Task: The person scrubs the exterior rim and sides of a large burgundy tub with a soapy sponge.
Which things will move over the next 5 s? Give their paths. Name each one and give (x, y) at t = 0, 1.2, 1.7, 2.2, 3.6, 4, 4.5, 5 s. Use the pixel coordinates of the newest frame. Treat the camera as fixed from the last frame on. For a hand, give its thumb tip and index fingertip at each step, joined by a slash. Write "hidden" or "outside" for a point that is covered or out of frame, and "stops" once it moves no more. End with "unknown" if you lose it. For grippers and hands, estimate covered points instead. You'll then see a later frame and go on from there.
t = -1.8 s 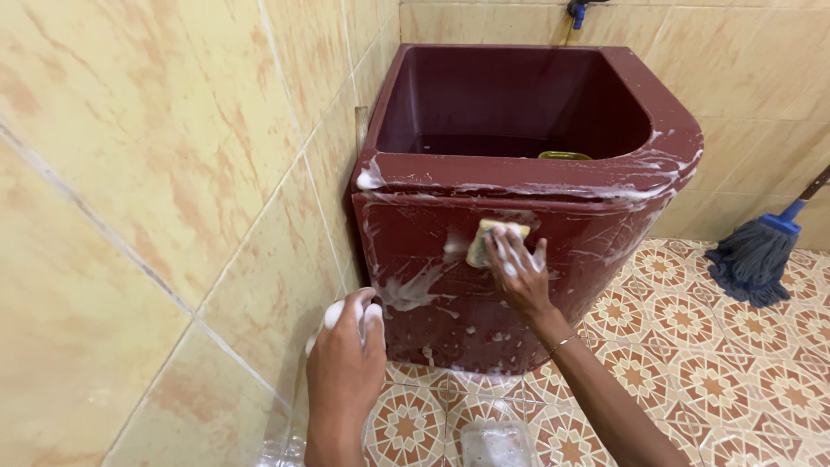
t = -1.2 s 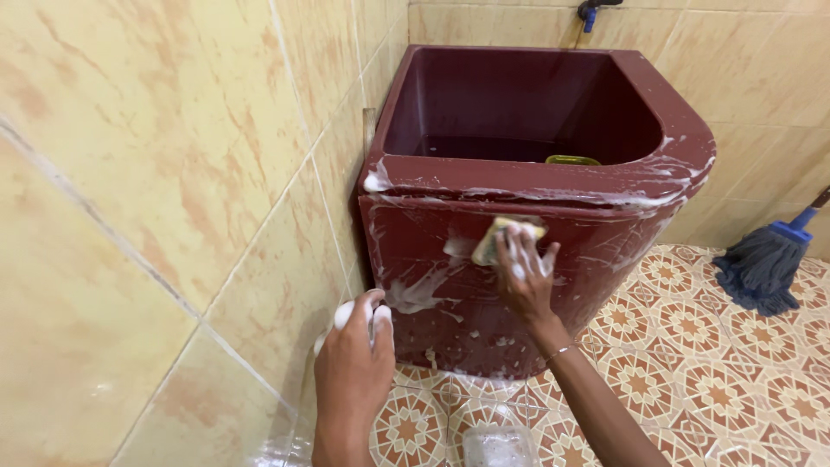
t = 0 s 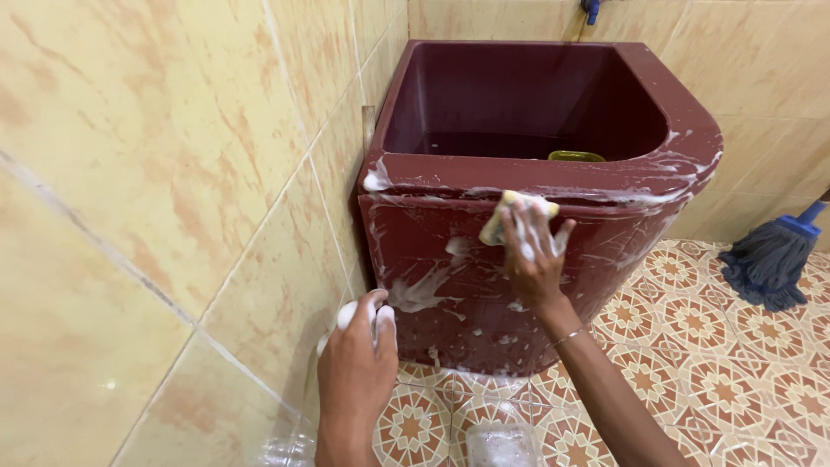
yellow and green soapy sponge: (516, 218) (462, 233) (470, 249) (466, 252) (403, 247) (397, 221) (380, 193) (384, 231)
left hand: (385, 312)/(381, 293) (385, 311)/(382, 294) (384, 312)/(381, 294) (382, 313)/(380, 297) (369, 316)/(367, 298) stops
right hand: (517, 227)/(507, 207) (470, 245)/(446, 233) (478, 260)/(453, 250) (475, 265)/(447, 256) (429, 257)/(393, 254) (418, 243)/(382, 238) (406, 218)/(367, 216) (407, 249)/(369, 247)

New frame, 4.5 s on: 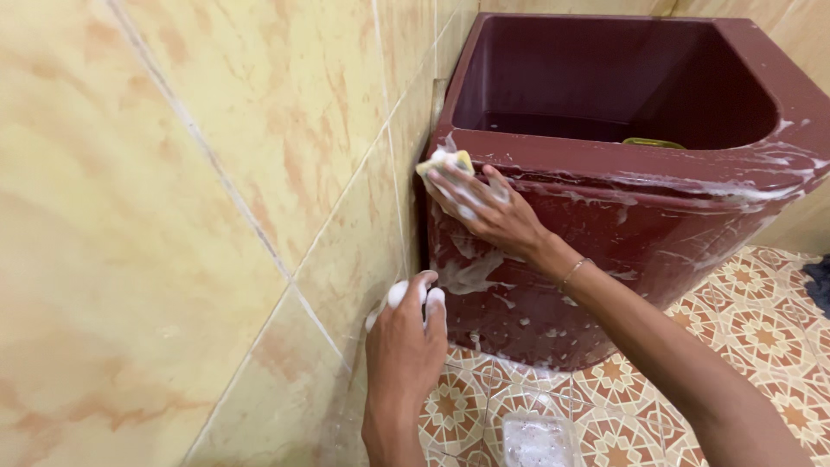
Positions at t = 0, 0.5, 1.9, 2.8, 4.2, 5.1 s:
yellow and green soapy sponge: (445, 171) (443, 211) (556, 249) (567, 250) (485, 174) (640, 215)
left hand: (435, 294)/(432, 276) (432, 294)/(429, 275) (441, 296)/(437, 274) (469, 290)/(465, 273) (443, 296)/(439, 276) (479, 296)/(474, 277)
right hand: (467, 199)/(429, 193) (463, 231)/(427, 224) (565, 264)/(538, 253) (575, 259)/(548, 250) (497, 199)/(459, 185) (631, 230)/(611, 210)

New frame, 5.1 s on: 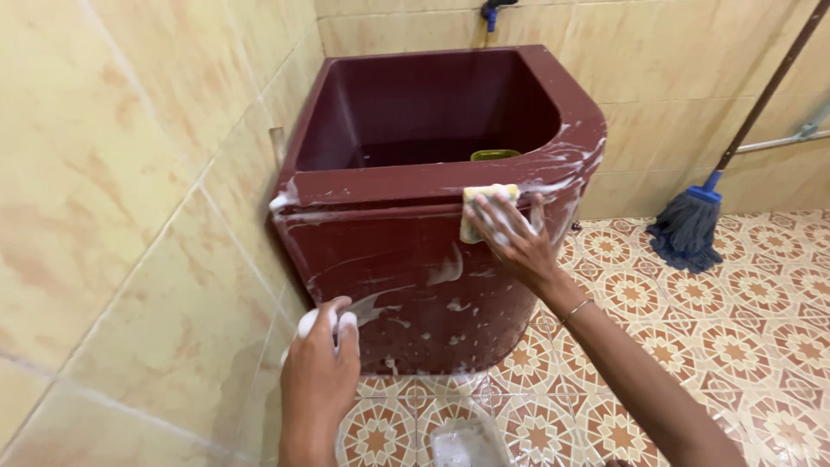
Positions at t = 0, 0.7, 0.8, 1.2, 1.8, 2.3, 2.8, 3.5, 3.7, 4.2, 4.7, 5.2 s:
yellow and green soapy sponge: (488, 210) (563, 218) (556, 220) (531, 242) (517, 268) (475, 253) (480, 255) (437, 244) (432, 241) (409, 236) (385, 247) (388, 243)
left hand: (346, 319)/(344, 301) (365, 313)/(359, 298) (369, 309)/(363, 296) (370, 307)/(365, 295) (372, 308)/(366, 295) (387, 300)/(382, 287) (468, 288)/(456, 252) (451, 280)/(434, 248) (452, 272)/(439, 244) (449, 252)/(422, 230) (425, 259)/(395, 237) (428, 256)/(400, 232)
right hand: (493, 223)/(468, 210) (543, 233)/(575, 208) (535, 236)/(565, 210) (515, 252)/(538, 227) (509, 283)/(510, 263) (479, 268)/(460, 250) (526, 240)/(538, 214) (509, 241)/(546, 207) (504, 240)/(545, 207) (496, 240)/(536, 207) stops

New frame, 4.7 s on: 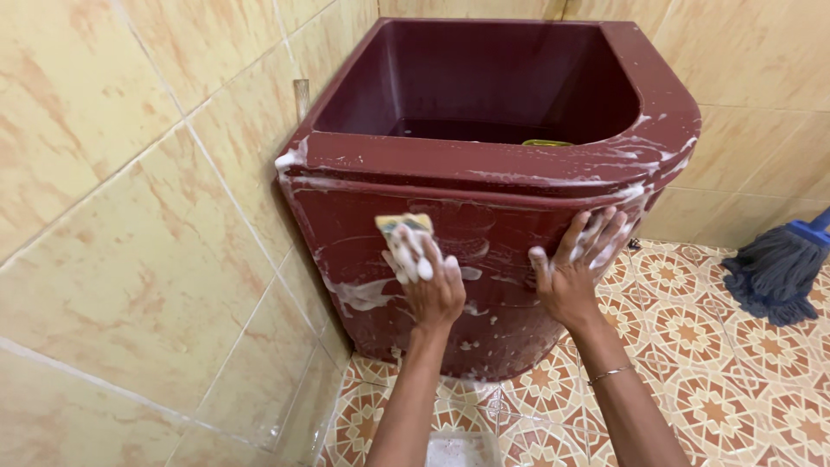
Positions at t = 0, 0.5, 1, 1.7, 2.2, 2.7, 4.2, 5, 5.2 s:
yellow and green soapy sponge: (406, 239) (410, 234) (437, 234) (436, 223) (443, 222) (418, 218) (352, 243) (337, 262) (383, 246)
left hand: (449, 258)/(419, 229) (452, 255)/(424, 225) (470, 262)/(447, 228) (468, 257)/(446, 223) (469, 254)/(453, 221) (464, 244)/(432, 216) (401, 249)/(359, 232) (382, 258)/(342, 251) (435, 257)/(396, 238)

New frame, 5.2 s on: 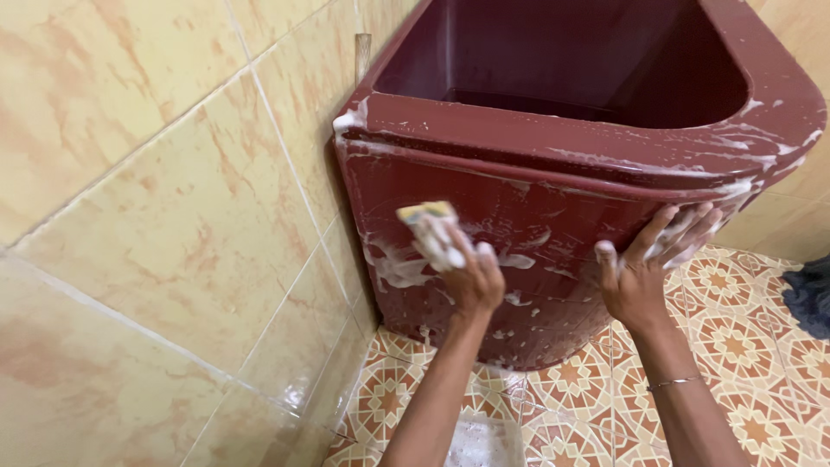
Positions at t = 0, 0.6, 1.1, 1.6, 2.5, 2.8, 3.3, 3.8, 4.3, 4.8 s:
yellow and green soapy sponge: (429, 226) (413, 229) (494, 216) (494, 206) (515, 205) (549, 190) (566, 188) (550, 151) (569, 157) (575, 161)
left hand: (482, 244)/(443, 219) (459, 249)/(427, 220) (522, 254)/(508, 216) (531, 244)/(514, 203) (530, 238)/(539, 205) (568, 234)/(571, 192) (579, 233)/(592, 192) (573, 163)/(574, 127) (566, 167)/(593, 128) (564, 185)/(593, 129)
right hand: (606, 240)/(675, 217) (604, 243)/(673, 216) (601, 247)/(674, 219) (593, 252)/(663, 222) (590, 255)/(656, 222) (589, 255)/(657, 221) (591, 256)/(659, 223) (589, 257)/(655, 223) (603, 246)/(685, 218) (671, 211)/(725, 169)

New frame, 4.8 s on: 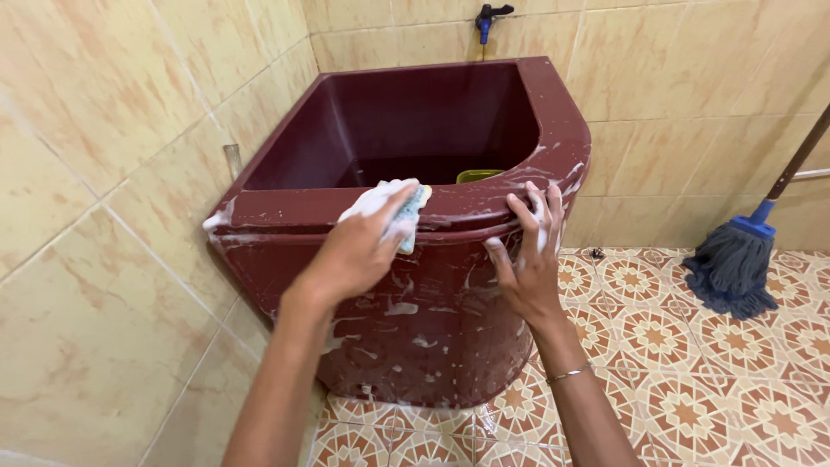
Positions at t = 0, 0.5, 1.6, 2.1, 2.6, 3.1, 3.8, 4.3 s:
yellow and green soapy sponge: (403, 210) (428, 210) (435, 212) (326, 216) (379, 215) (459, 208) (476, 206) (479, 207)
left hand: (399, 231)/(411, 182) (415, 233)/(446, 184) (431, 232)/(443, 190) (329, 230)/(332, 194) (376, 227)/(387, 193) (460, 225)/(466, 185) (477, 222)/(484, 186) (496, 220)/(485, 186)
right hand: (487, 235)/(513, 195) (482, 238)/(511, 199) (480, 244)/(508, 200) (479, 241)/(509, 199) (481, 241)/(510, 198) (483, 246)/(518, 191) (491, 260)/(516, 188) (495, 260)/(518, 186)

